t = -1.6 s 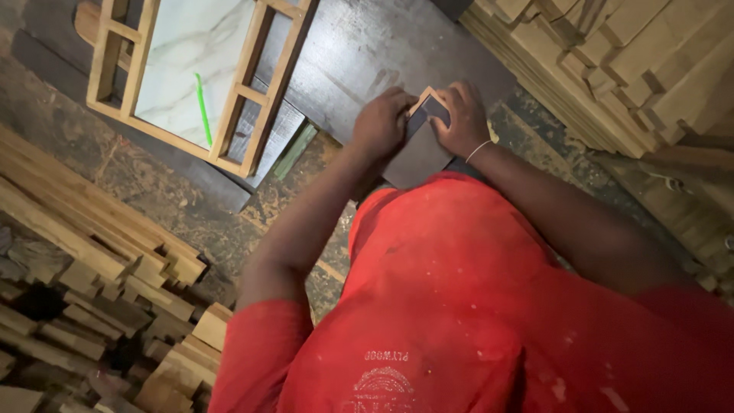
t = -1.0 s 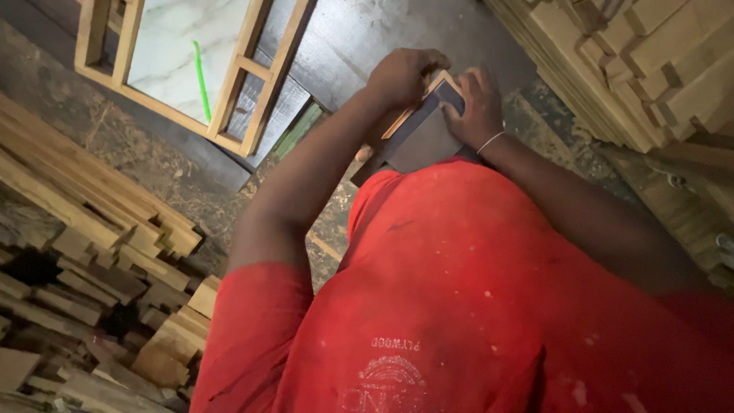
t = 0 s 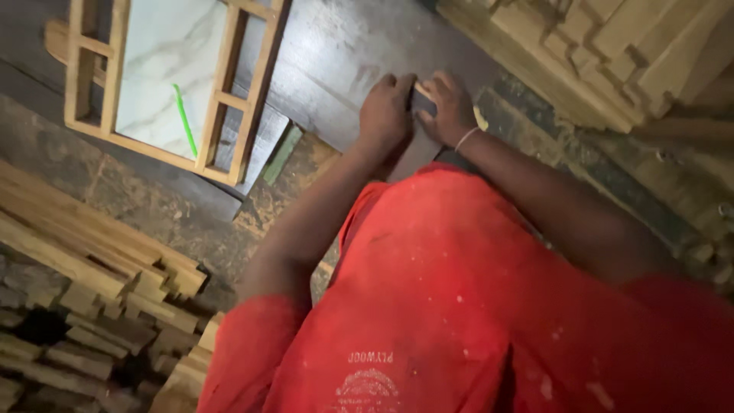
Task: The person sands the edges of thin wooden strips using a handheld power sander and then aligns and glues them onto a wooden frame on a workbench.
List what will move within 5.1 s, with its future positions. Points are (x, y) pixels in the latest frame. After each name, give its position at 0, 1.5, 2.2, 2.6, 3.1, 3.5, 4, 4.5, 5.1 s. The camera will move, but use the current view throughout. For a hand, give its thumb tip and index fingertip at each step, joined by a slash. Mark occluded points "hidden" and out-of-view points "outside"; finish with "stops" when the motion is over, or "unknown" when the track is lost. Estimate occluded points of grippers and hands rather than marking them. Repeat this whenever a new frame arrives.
thin mitred wooden strip: (395, 115) (385, 117) (391, 117) (391, 113) (390, 114) (389, 112) (387, 113) (342, 59) (342, 90)
thin mitred wooden strip: (443, 107) (440, 108) (446, 105) (444, 100) (444, 102) (443, 103) (439, 106) (409, 71) (382, 52)
left hand: (411, 110)/(413, 78) (398, 104)/(398, 98) (409, 110)/(405, 96) (408, 108)/(404, 91) (412, 109)/(405, 93) (410, 107)/(404, 94) (404, 100)/(400, 90) (324, 79)/(316, 49) (336, 118)/(326, 99)
right hand: (420, 113)/(426, 86) (432, 85)/(428, 86) (435, 82)/(430, 85) (436, 87)/(429, 83) (437, 91)/(430, 88) (436, 93)/(429, 88) (427, 101)/(427, 95) (456, 52)/(449, 19) (388, 65)/(380, 59)

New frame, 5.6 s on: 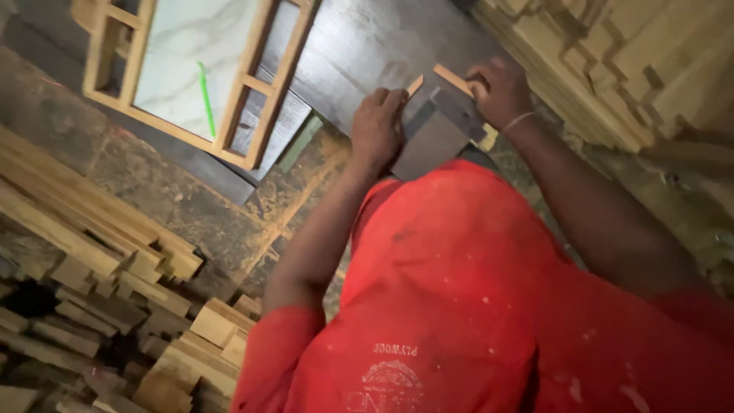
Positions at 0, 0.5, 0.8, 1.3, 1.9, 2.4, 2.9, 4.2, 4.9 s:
thin mitred wooden strip: (399, 103) (401, 106) (401, 107) (401, 107) (406, 107) (409, 107) (415, 113) stops
thin mitred wooden strip: (464, 86) (461, 97) (455, 103) (453, 104) (458, 101) (458, 99) (462, 103) stops
left hand: (398, 110)/(405, 98) (415, 126)/(409, 97) (412, 126)/(409, 101) (414, 126)/(411, 98) (421, 123)/(417, 95) (423, 121)/(418, 93) (427, 123)/(424, 96) (421, 111)/(424, 102) (421, 113)/(422, 103)
right hand: (472, 90)/(470, 85) (463, 97)/(460, 88) (452, 106)/(450, 94) (441, 114)/(447, 97) (437, 118)/(445, 84) (436, 112)/(436, 69) (439, 112)/(437, 73) (441, 114)/(447, 89) (441, 117)/(447, 92)

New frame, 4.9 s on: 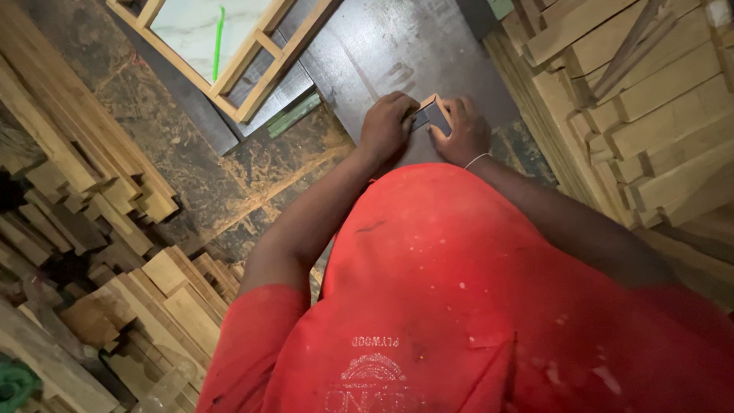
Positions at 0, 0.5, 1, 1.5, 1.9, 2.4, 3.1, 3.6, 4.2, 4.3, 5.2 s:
thin mitred wooden strip: (406, 117) (403, 110) (390, 114) (410, 129) (412, 126) (420, 124) (397, 108) (393, 104) (418, 113) stops
thin mitred wooden strip: (454, 123) (451, 124) (453, 134) (465, 125) (470, 126) (466, 124) (454, 116) (434, 113) (453, 119) stops
left hand: (411, 115)/(415, 106) (404, 101)/(408, 99) (393, 100)/(401, 99) (415, 121)/(417, 113) (422, 120)/(423, 109) (433, 122)/(433, 111) (410, 106)/(413, 88) (406, 97)/(420, 79) (429, 101)/(438, 91) (429, 101)/(438, 92) (427, 111)/(436, 108)
right hand: (431, 129)/(443, 106) (429, 129)/(443, 105) (429, 139)/(446, 115) (457, 118)/(458, 108) (458, 114)/(457, 105) (450, 103)/(455, 100) (448, 110)/(444, 88) (424, 106)/(426, 88) (441, 113)/(442, 92) (444, 114)/(447, 93) (441, 117)/(439, 102)

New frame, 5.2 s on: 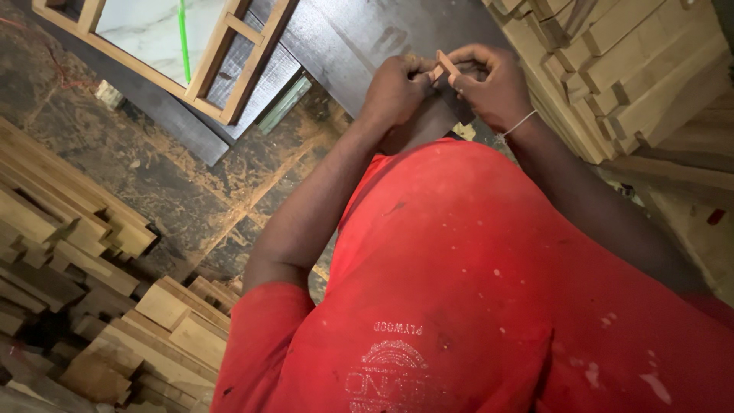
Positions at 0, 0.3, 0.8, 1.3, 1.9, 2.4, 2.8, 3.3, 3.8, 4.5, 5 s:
thin mitred wooden strip: (420, 86) (419, 87) (387, 88) (399, 83) (399, 85) (399, 83) (401, 81) (399, 79) (388, 72) (389, 82) (387, 110)
thin mitred wooden strip: (462, 79) (462, 80) (465, 80) (446, 79) (444, 84) (444, 83) (444, 81) (443, 80) (431, 74) (439, 90) (499, 86)
left hand: (431, 76)/(438, 71) (431, 77)/(438, 71) (396, 74)/(398, 68) (411, 71)/(411, 66) (412, 68)/(412, 63) (411, 69)/(412, 61) (411, 69)/(412, 61) (414, 81)/(411, 56) (402, 86)/(396, 49) (387, 61)/(382, 31) (372, 132)/(368, 123)
right hand: (451, 79)/(444, 62) (450, 79)/(444, 62) (456, 74)/(455, 62) (435, 72)/(439, 65) (440, 72)/(432, 57) (442, 64)/(424, 49) (440, 61)/(424, 49) (436, 66)/(425, 49) (424, 67)/(425, 61) (434, 78)/(436, 71) (521, 81)/(524, 65)

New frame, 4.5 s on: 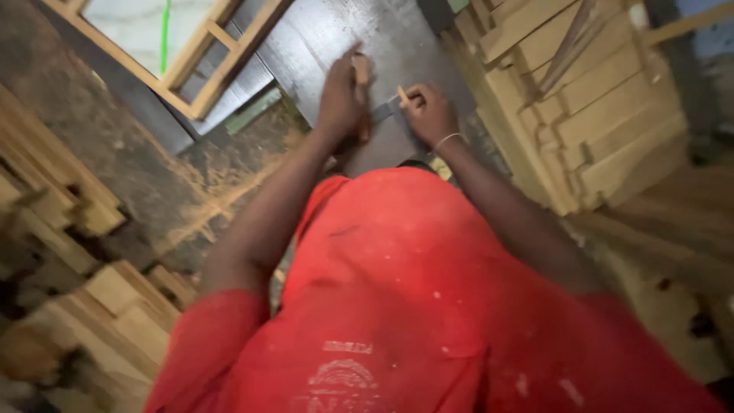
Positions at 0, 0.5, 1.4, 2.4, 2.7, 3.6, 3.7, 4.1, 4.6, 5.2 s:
thin mitred wooden strip: (362, 96) (358, 123) (380, 133) (375, 132) (373, 132) (377, 127) (377, 124) (358, 112) (347, 103) (350, 98)
thin mitred wooden strip: (412, 114) (463, 119) (435, 131) (423, 142) (422, 142) (422, 133) (423, 132) (407, 121) (398, 113) (409, 106)
left hand: (362, 76)/(361, 48) (341, 141)/(337, 132) (384, 134)/(384, 126) (382, 134)/(386, 125) (382, 133)/(386, 123) (388, 141)/(387, 115) (387, 139)/(389, 114) (353, 116)/(365, 109) (350, 112)/(358, 94) (348, 103)/(356, 91)
right hand: (408, 102)/(411, 95) (483, 117)/(487, 104) (443, 142)/(438, 126) (419, 131)/(404, 107) (418, 131)/(404, 107) (402, 134)/(406, 99) (404, 133)/(408, 98) (391, 127)/(394, 88) (378, 120)/(381, 81) (409, 93)/(404, 86)

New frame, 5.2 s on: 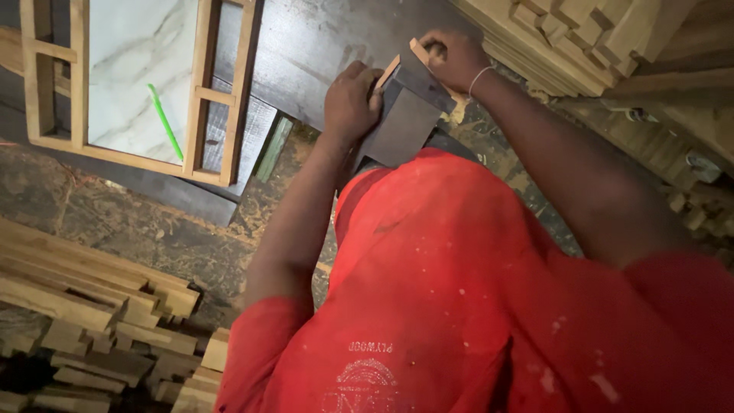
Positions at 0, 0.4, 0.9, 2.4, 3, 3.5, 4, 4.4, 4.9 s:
thin mitred wooden strip: (380, 85) (377, 83) (376, 98) (378, 97) (375, 103) (373, 96) stops
thin mitred wooden strip: (436, 65) (433, 62) (442, 62) (447, 75) (426, 91) stops
left hand: (380, 91)/(383, 75) (379, 88)/(381, 73) (378, 101)/(379, 89) (380, 99)/(381, 84) (383, 102)/(381, 89) (390, 110)/(381, 83) stops
right hand: (432, 52)/(423, 47) (428, 62)/(418, 39) (437, 60)/(428, 35) (450, 72)/(443, 66) (415, 83)/(410, 74) (405, 97)/(394, 57) (404, 97)/(396, 61) (403, 94)/(396, 59) (404, 102)/(405, 65)

